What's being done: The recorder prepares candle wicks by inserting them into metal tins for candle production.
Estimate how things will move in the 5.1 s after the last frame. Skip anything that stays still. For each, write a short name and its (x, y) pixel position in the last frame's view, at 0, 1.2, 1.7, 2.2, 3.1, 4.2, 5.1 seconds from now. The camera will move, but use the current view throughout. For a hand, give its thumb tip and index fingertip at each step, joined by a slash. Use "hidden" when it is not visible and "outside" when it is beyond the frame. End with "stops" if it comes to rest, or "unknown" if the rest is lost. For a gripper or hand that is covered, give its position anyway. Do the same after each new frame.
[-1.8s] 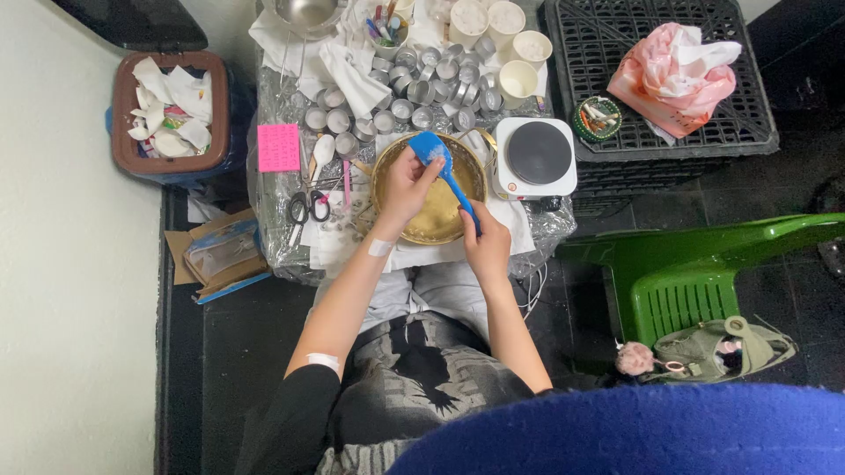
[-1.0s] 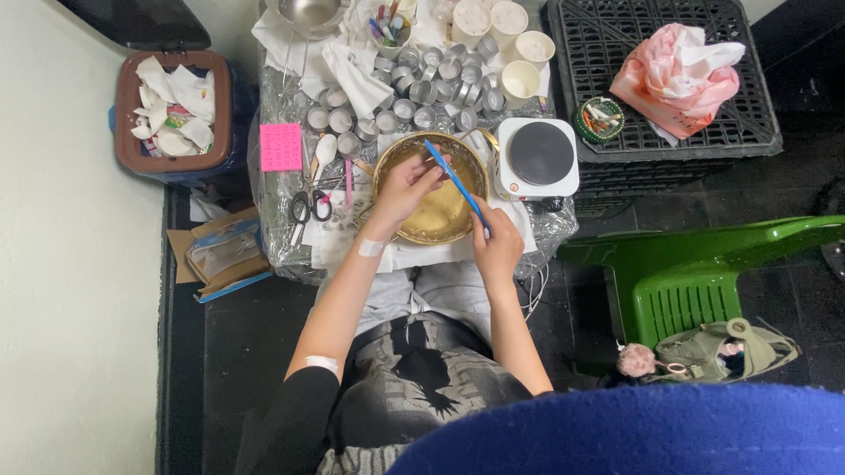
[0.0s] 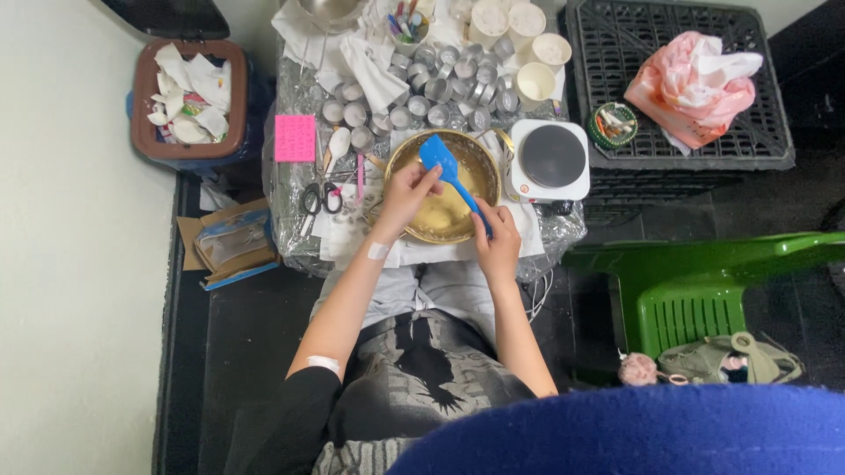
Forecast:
left hand: (437, 172)/(439, 177) (437, 184)/(429, 158) (439, 187)/(435, 165) (438, 192)/(418, 157) (436, 172)/(434, 154) (422, 140)/(434, 174) (434, 173)/(437, 169)

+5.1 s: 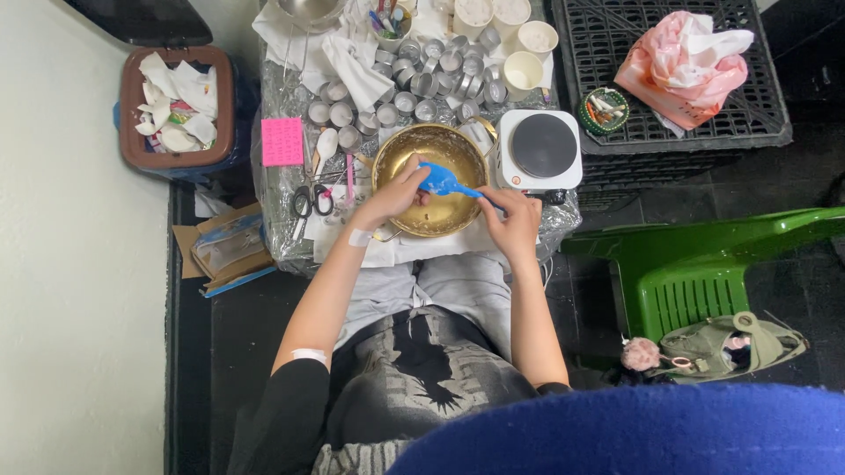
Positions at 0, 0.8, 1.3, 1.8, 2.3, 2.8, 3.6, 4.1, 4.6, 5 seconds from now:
blue silicone spatula: (457, 187) (467, 182) (459, 178) (474, 177) (449, 196) (454, 191) (470, 182) (484, 179) (462, 205) (483, 195)
left hand: (427, 170)/(430, 166) (419, 176)/(426, 157) (454, 185)/(421, 135) (433, 182)/(430, 163) (380, 142)/(429, 145) (375, 145)/(433, 150) (366, 144)/(425, 138) (360, 145)/(416, 132) (357, 144)/(412, 122) (359, 147)/(416, 127)
right hand: (479, 200)/(478, 193) (493, 199)/(494, 189) (479, 201)/(481, 189) (492, 199)/(494, 190) (470, 221)/(469, 206) (479, 214)/(473, 199) (485, 209)/(487, 193) (503, 207)/(503, 195) (485, 227)/(482, 212) (503, 221)/(501, 206)

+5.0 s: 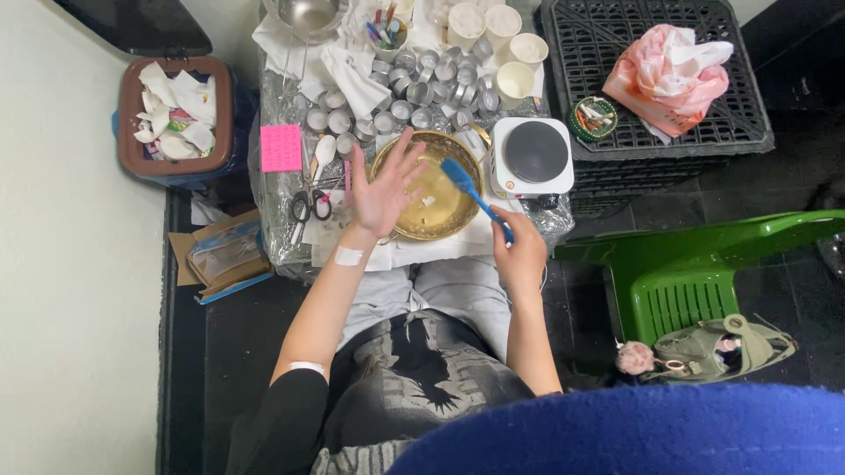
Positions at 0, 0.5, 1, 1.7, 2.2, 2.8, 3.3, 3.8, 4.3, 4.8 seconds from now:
blue silicone spatula: (475, 197) (447, 210) (462, 189) (463, 187) (466, 191) (421, 159) stops
folded white paper towel: (354, 79) (354, 79) (354, 79) (364, 7) (421, 40) stops
small metal candle tin: (346, 142) (346, 142) (346, 142) (346, 142) (346, 142) (346, 142) (332, 153) (380, 185) (441, 195) (434, 199)
left hand: (352, 150)/(409, 130) (377, 151)/(423, 146) (377, 142)/(382, 117) (355, 31)/(353, 2) (415, 17)/outside (355, 173)/(330, 147) (348, 164)/(322, 142) (389, 198)/(374, 167) (441, 215)/(427, 169) (441, 213)/(419, 169)
right hand: (495, 223)/(492, 208) (467, 233)/(464, 217) (477, 216)/(478, 199) (476, 210)/(476, 194) (479, 213)/(479, 198) (452, 198)/(436, 167) (437, 191)/(438, 167) (436, 201)/(440, 176) (447, 208)/(447, 193) (450, 206)/(441, 199)

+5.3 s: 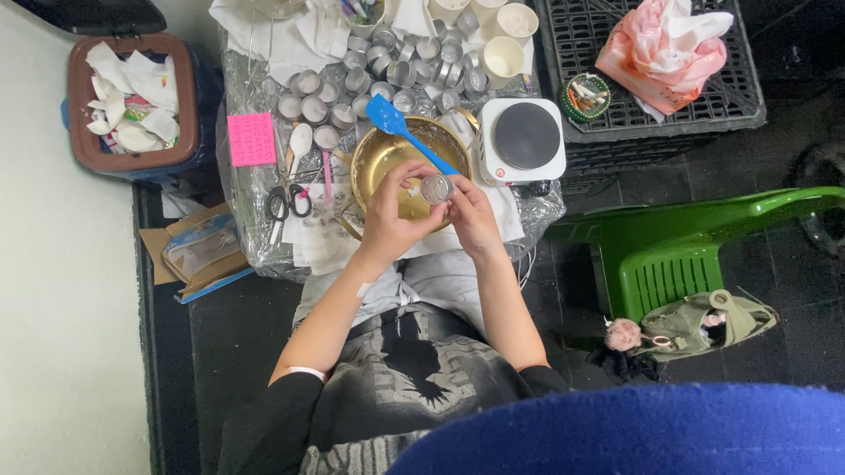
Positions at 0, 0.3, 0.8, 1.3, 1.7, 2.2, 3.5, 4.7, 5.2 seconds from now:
small metal candle tin: (436, 189) (437, 189) (462, 180) (537, 122) stops
small metal candle tin: (326, 137) (326, 137) (326, 137) (326, 137) (326, 137) (326, 137) (326, 137) (332, 137) (374, 160)
left hand: (442, 205)/(420, 161) (436, 201)/(426, 167) (399, 184)/(408, 166) (404, 198)/(408, 184) (391, 195)/(401, 193) (397, 198)/(403, 196) (435, 206)/(415, 155) (340, 152)/(329, 141) (371, 174)/(368, 168)
right hand: (450, 186)/(439, 186) (450, 185)/(441, 185) (473, 174)/(468, 171) (544, 119)/(546, 118) (555, 172)/(567, 172) (544, 187)/(539, 195) (479, 185)/(441, 139) (475, 187)/(474, 170) (422, 192)/(418, 182)

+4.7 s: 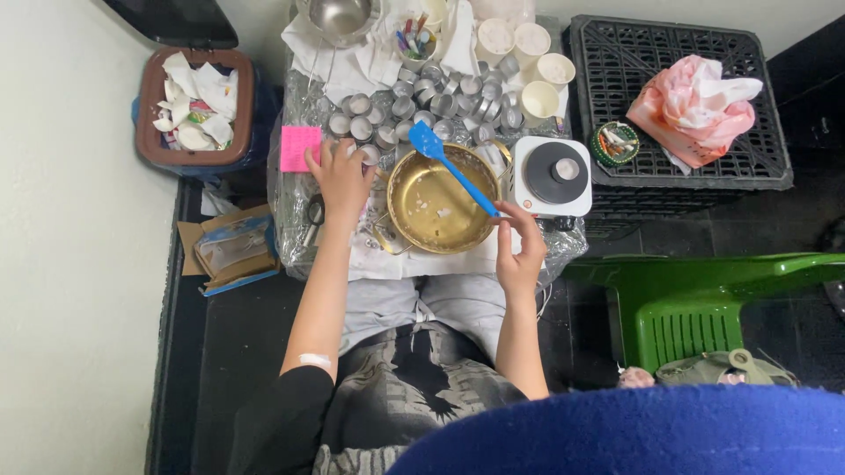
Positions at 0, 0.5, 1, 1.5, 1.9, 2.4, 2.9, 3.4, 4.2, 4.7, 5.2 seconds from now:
small metal candle tin: (368, 154) (408, 181) (345, 202) (350, 206) (437, 231) (432, 224) (442, 225) (444, 227) (444, 234) stops
left hand: (374, 169)/(365, 158) (404, 194)/(402, 188) (349, 204)/(341, 197) (367, 195)/(361, 190) (432, 226)/(438, 203) (427, 220)/(438, 214) (451, 233)/(445, 215) (450, 231)/(447, 217) (454, 238)/(450, 220) stops
right hand: (502, 219)/(503, 202) (451, 217)/(448, 207) (448, 211)/(439, 196) (453, 221)/(448, 209) (496, 205)/(479, 197) (467, 234)/(465, 222) (468, 224)/(465, 218) (463, 226)/(460, 220) (465, 234)/(459, 229) (469, 235)/(463, 230) (464, 241)/(462, 237)

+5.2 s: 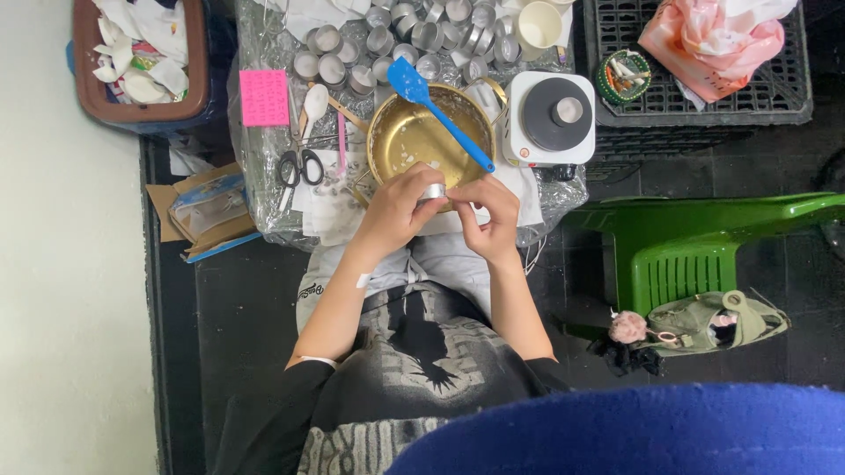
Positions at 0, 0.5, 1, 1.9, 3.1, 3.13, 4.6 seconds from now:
small metal candle tin: (430, 191) (427, 170) (422, 168) (420, 174) (420, 184) (420, 184) (401, 182)
thin candle wick: (445, 194) (456, 166) (455, 164) (452, 177) (456, 181) (456, 181) (438, 180)
left hand: (446, 202)/(438, 181) (439, 179)/(432, 158) (435, 178)/(428, 160) (452, 192)/(448, 187) (451, 200)/(446, 198) (452, 200)/(446, 198) (432, 197)/(426, 193)
right hand: (455, 198)/(452, 195) (464, 169)/(463, 163) (458, 167)/(459, 167) (472, 162)/(468, 157) (484, 147)/(478, 142) (485, 147)/(478, 142) (450, 175)/(440, 155)

